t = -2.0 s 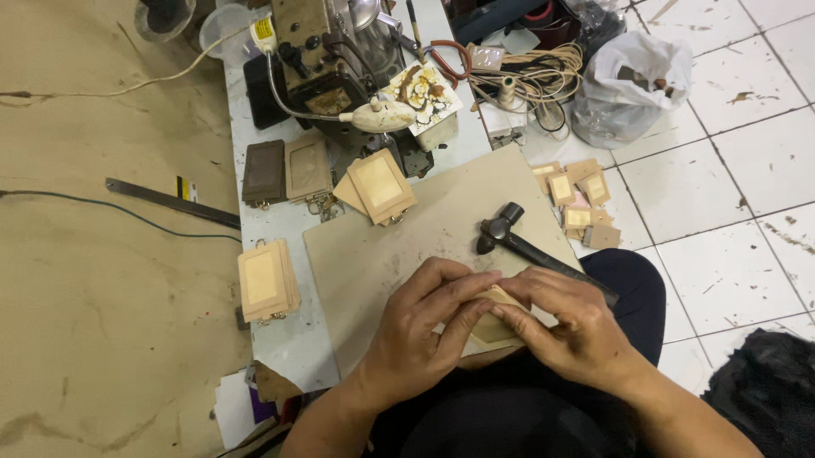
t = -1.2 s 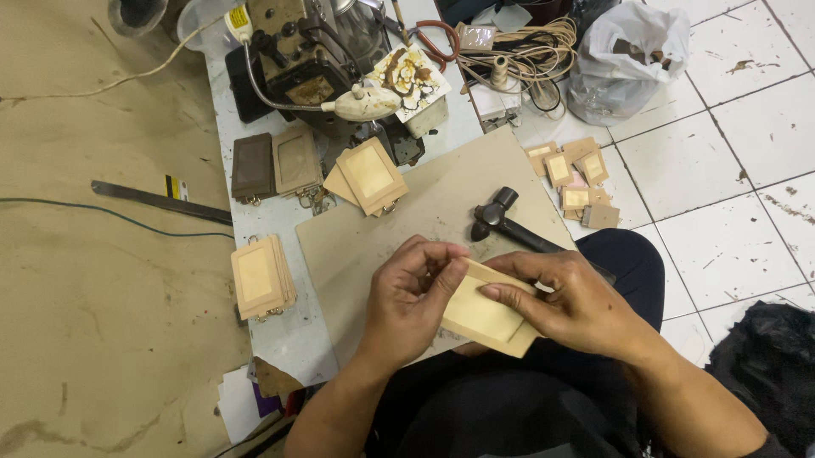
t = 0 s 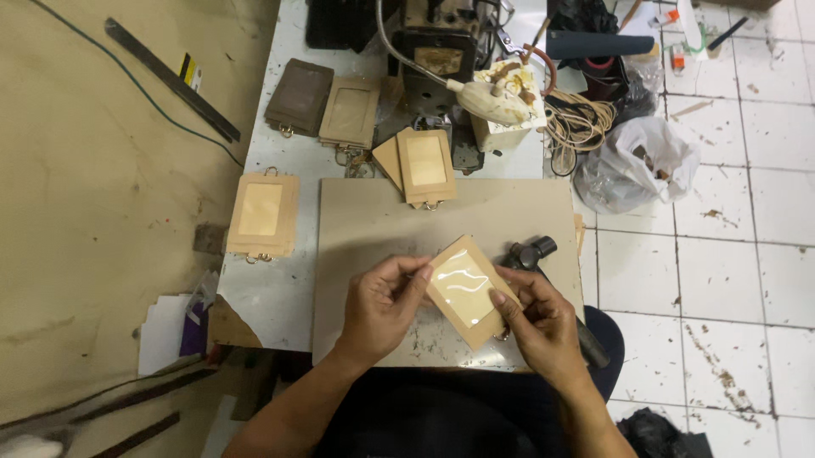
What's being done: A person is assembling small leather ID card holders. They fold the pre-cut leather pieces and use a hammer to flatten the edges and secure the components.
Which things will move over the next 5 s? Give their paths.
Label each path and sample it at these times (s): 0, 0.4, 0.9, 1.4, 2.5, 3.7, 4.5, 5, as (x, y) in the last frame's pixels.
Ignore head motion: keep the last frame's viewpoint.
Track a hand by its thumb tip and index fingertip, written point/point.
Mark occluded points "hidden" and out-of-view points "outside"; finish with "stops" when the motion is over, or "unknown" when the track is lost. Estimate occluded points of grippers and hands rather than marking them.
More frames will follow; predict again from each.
tan leather card holder with glossy window: (469, 290) (424, 198) (256, 198) (257, 201) (412, 247) (455, 309) stops
left hand: (430, 276)/(433, 260) (394, 235)/(384, 204) (218, 203)/(222, 185) (282, 224)/(229, 179) (393, 286)/(400, 211) (453, 341)/(459, 294) stops
right hand: (495, 296)/(494, 272) (452, 206)/(456, 188) (415, 256)/(411, 233) (428, 268)/(424, 251) (429, 294)/(424, 257) (466, 347)/(474, 311) stops

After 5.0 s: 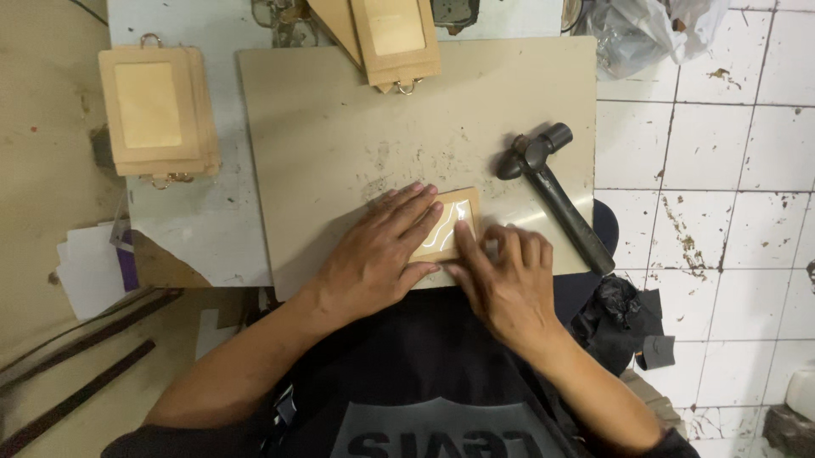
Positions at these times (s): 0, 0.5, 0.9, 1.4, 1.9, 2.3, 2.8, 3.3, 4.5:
tan leather card holder with glossy window: (436, 229) (442, 231) (442, 236) (417, 180) (131, 100) (154, 94) (147, 108) stops
tan leather card holder with window frame: (396, 31) (396, 31) (396, 31) (396, 31) (396, 31) (396, 31) (393, 19) (428, 103) (508, 249)
tan leather card holder with card slots: (337, 23) (337, 23) (337, 23) (337, 23) (337, 23) (337, 23) (361, 30) (390, 38) (403, 76)
left hand: (436, 270)/(441, 211) (433, 270)/(445, 216) (427, 279)/(440, 227) (372, 219)/(332, 152) (55, 68)/outside (199, 116)/(75, 27) (392, 36)/outside (415, 107)/(398, 67) (468, 227)/(496, 200)
right hand: (450, 269)/(457, 229) (509, 228)/(514, 177) (493, 230)/(489, 185) (464, 212)/(486, 194) (429, 220)/(427, 216) (427, 219)/(427, 224) (429, 220)/(427, 222) (475, 202)/(473, 184) (570, 214)/(585, 176)

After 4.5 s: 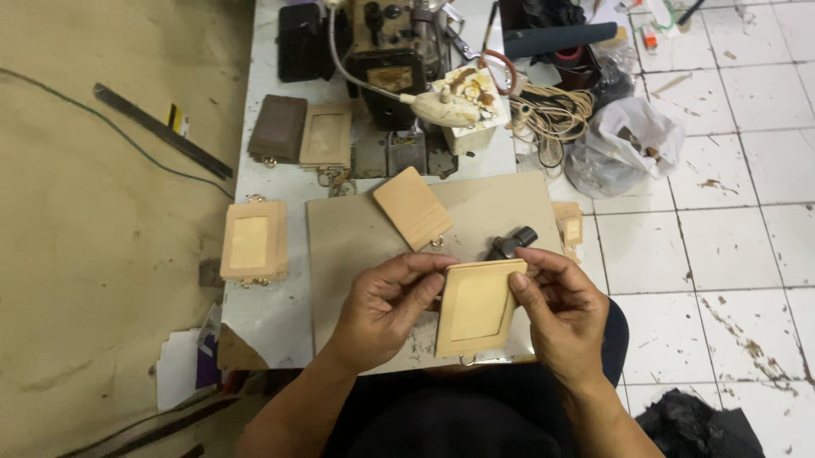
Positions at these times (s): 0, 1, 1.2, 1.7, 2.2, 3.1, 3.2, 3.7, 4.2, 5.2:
tan leather card holder with window frame: (479, 307) (475, 300) (479, 310) (479, 301) (474, 297) (503, 310) (504, 310) (502, 310) (503, 312) (469, 311)
left hand: (438, 282)/(454, 266) (452, 305)/(466, 289) (445, 301)/(457, 288) (454, 300)/(461, 283) (453, 273)/(464, 264) (447, 279)/(468, 260) (447, 281)/(468, 264) (448, 288)/(462, 270) (457, 293)/(464, 279) (429, 280)/(429, 262)
right hand: (516, 278)/(522, 253) (469, 310)/(476, 303) (471, 321)/(482, 328) (477, 314)/(471, 307) (483, 336)/(483, 321) (533, 302)/(537, 303) (535, 302)/(542, 307) (530, 298)/(536, 306) (531, 304)/(539, 306) (515, 293)/(515, 263)

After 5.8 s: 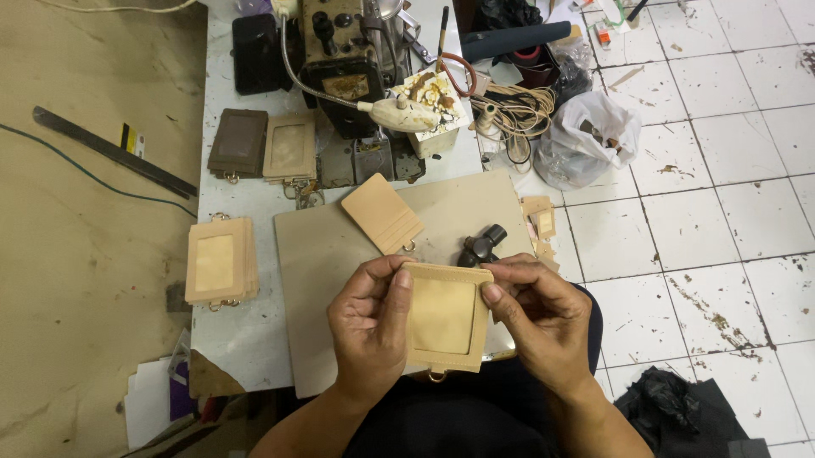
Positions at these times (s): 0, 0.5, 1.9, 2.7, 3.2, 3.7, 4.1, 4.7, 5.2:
tan leather card holder with window frame: (444, 317) (444, 299) (460, 315) (459, 311) (463, 304) (454, 286) (460, 292) (457, 297) (461, 304)
left hand: (403, 276)/(410, 266) (393, 284)/(396, 266) (462, 295)/(469, 265) (458, 292)/(463, 278) (450, 285)/(454, 275) (416, 259)/(418, 248) (421, 271)/(425, 256) (434, 276)/(441, 260) (452, 298)/(459, 278)
right hand: (487, 290)/(484, 274) (478, 297)/(490, 286) (481, 298)/(481, 278) (480, 302)/(481, 282) (480, 301)/(489, 272) (498, 299)/(494, 291) (499, 307)/(497, 299) (489, 305)/(484, 296) (485, 308)/(481, 299)

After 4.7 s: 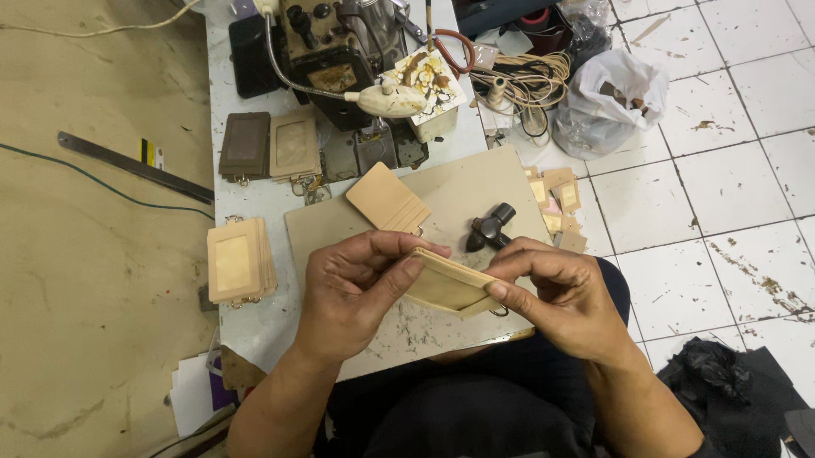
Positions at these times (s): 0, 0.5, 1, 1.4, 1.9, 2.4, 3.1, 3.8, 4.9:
tan leather card holder with window frame: (450, 282) (453, 289) (469, 295) (472, 299) (474, 299) (481, 316) (495, 316) (472, 303) (465, 284)
left hand: (422, 263)/(429, 247) (441, 283)/(447, 263) (462, 287)/(473, 268) (474, 289)/(482, 274) (464, 287)/(462, 257) (476, 301)/(479, 280) (456, 310)/(452, 289) (450, 309)/(457, 296) (450, 295)/(435, 257)
right hand: (485, 288)/(480, 279) (480, 291)/(475, 282) (484, 291)/(478, 282) (485, 292)/(478, 283) (498, 269)/(487, 266) (505, 266)/(502, 281) (512, 254)/(511, 275) (481, 301)/(472, 292) (525, 254)/(514, 252)

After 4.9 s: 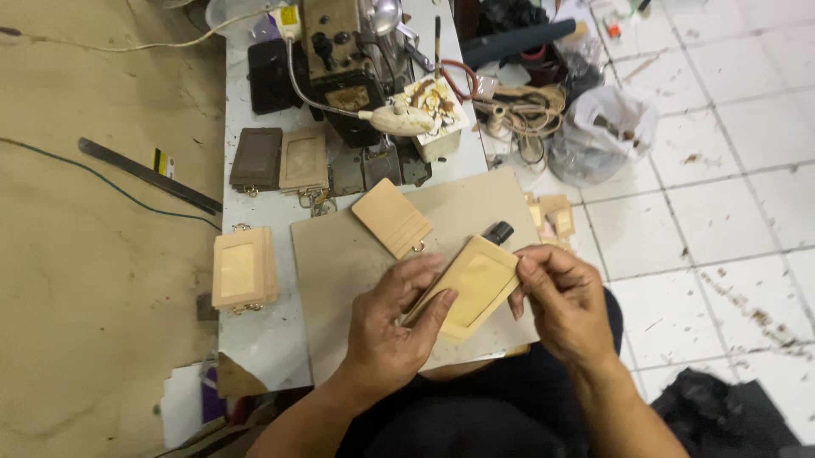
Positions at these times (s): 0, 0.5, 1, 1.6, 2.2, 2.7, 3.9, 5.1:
tan leather card holder with window frame: (467, 290) (480, 316) (466, 314) (471, 313) (468, 303) (468, 300) (477, 326) (456, 291)
black ball-peen hammer: (502, 237) (502, 237) (502, 237) (502, 237) (502, 237) (502, 237) (502, 237) (513, 274)
left hand: (453, 299)/(441, 262) (465, 318)/(477, 295) (465, 309)/(465, 302) (472, 318)/(465, 305) (431, 313)/(433, 308) (439, 312)/(444, 307) (451, 325)/(459, 301) (490, 328)/(480, 291)
right hand: (525, 264)/(514, 263) (511, 275)/(500, 280) (503, 283)/(496, 284) (496, 300)/(491, 299) (503, 292)/(504, 290) (498, 308)/(496, 306) (497, 278)/(503, 271) (498, 265)/(495, 254)

